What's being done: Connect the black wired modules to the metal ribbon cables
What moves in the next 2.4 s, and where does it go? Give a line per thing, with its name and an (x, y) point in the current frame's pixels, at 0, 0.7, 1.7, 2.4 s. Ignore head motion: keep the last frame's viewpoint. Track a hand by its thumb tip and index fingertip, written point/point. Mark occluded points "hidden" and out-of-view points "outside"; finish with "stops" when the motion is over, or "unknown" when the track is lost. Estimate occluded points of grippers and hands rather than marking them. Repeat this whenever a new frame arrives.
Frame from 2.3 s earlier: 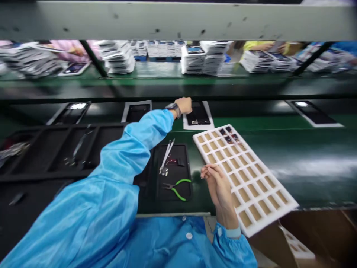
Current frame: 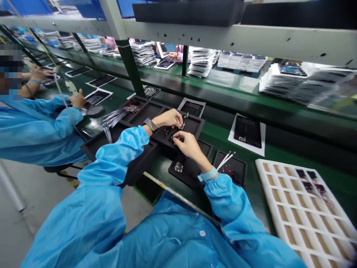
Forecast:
ribbon cable with circuit board: (167, 130) (166, 129) (181, 124) (180, 122)
left hand: (182, 127)/(182, 126) (163, 132)/(160, 131) (181, 122)/(182, 122) (171, 126)/(175, 117)
right hand: (174, 139)/(172, 139) (177, 139)/(175, 137) (191, 133)/(192, 130) (183, 136)/(185, 136)

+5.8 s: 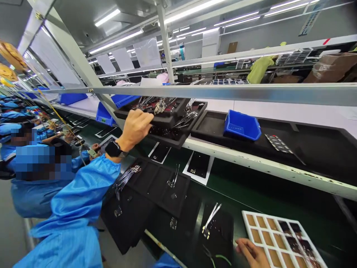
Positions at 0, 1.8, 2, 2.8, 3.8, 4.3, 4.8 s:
ribbon cable with circuit board: (175, 179) (175, 179) (175, 179) (170, 184) (232, 205) (338, 234) (312, 236)
right hand: (238, 241)/(236, 247) outside/(227, 267) (213, 262)/(212, 261) (172, 196)/(174, 193) outside unknown

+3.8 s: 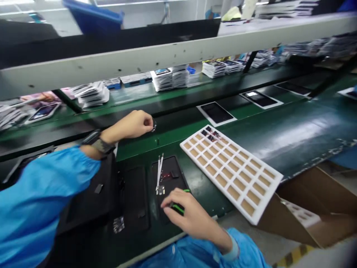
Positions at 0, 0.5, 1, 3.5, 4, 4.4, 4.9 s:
ribbon cable with circuit board: (154, 127) (215, 111) (190, 123) stops
left hand: (151, 128)/(150, 130) (222, 110)/(221, 111) (183, 117)/(182, 116) (254, 114)/(254, 112) unknown

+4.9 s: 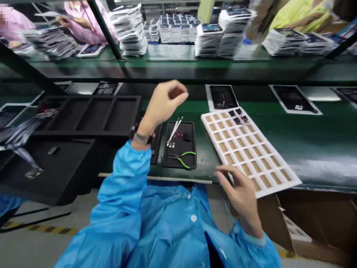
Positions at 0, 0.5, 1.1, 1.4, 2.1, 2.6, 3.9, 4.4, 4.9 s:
ribbon cable with circuit board: (173, 132) (173, 132) (173, 132) (174, 131) (166, 126) (163, 110) (173, 125) stops
black wired module: (187, 137) (189, 135) (189, 134) (187, 138) (183, 134) (180, 131) hidden hidden hidden
left hand: (188, 97)/(188, 98) (151, 145)/(155, 142) (160, 149)/(164, 147) (171, 149)/(173, 146) (168, 131)/(171, 133) (153, 114)/(151, 115) (168, 128)/(166, 128) (169, 132)/(168, 131) (170, 132)/(169, 132)
right hand: (219, 174)/(217, 170) (187, 138)/(188, 132) (187, 139)/(188, 131) (190, 141)/(189, 139) (185, 127)/(184, 130) (181, 118)/(183, 121) (170, 132)/(170, 134) (168, 132)/(171, 137) (168, 133)/(171, 137)

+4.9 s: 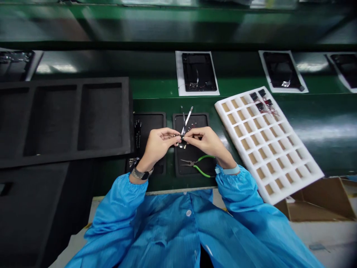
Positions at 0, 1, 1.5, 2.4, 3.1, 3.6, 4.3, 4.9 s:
ribbon cable with circuit board: (184, 124) (186, 126) (186, 125) (161, 146) (137, 152) (135, 152) (136, 143) (136, 143)
ribbon cable with circuit board: (188, 118) (188, 118) (188, 118) (188, 118) (188, 118) (188, 118) (187, 122) (191, 133)
black wired module: hidden hidden hidden (179, 162) (157, 162) (155, 164) hidden hidden
left hand: (183, 138)/(180, 136) (184, 138)/(180, 138) (185, 139)/(180, 139) (155, 163)/(153, 160) (133, 166)/(134, 167) (127, 163)/(127, 161) (181, 147)/(180, 143) (176, 153)/(169, 151)
right hand: (182, 139)/(183, 142) (182, 141)/(184, 142) (181, 141)/(185, 142) (177, 166)/(171, 166) (157, 164)/(151, 160) (159, 165)/(155, 160) (207, 139)/(204, 135) (195, 146)/(195, 150)

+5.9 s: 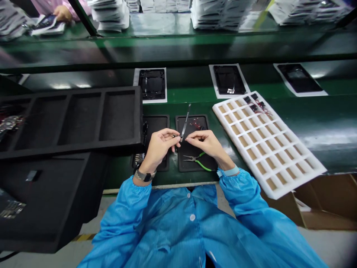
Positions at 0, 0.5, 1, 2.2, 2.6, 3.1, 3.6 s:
ribbon cable with circuit board: (185, 124) (187, 127) (186, 128) (187, 129) (190, 132) stops
left hand: (183, 138)/(179, 136) (188, 139)/(183, 139) (188, 141)/(183, 140) (189, 143)/(183, 141) (188, 144)/(184, 143) stops
right hand: (186, 141)/(186, 142) (186, 143)/(186, 146) (185, 143)/(186, 147) (184, 145)/(185, 149) (186, 146)/(186, 149) stops

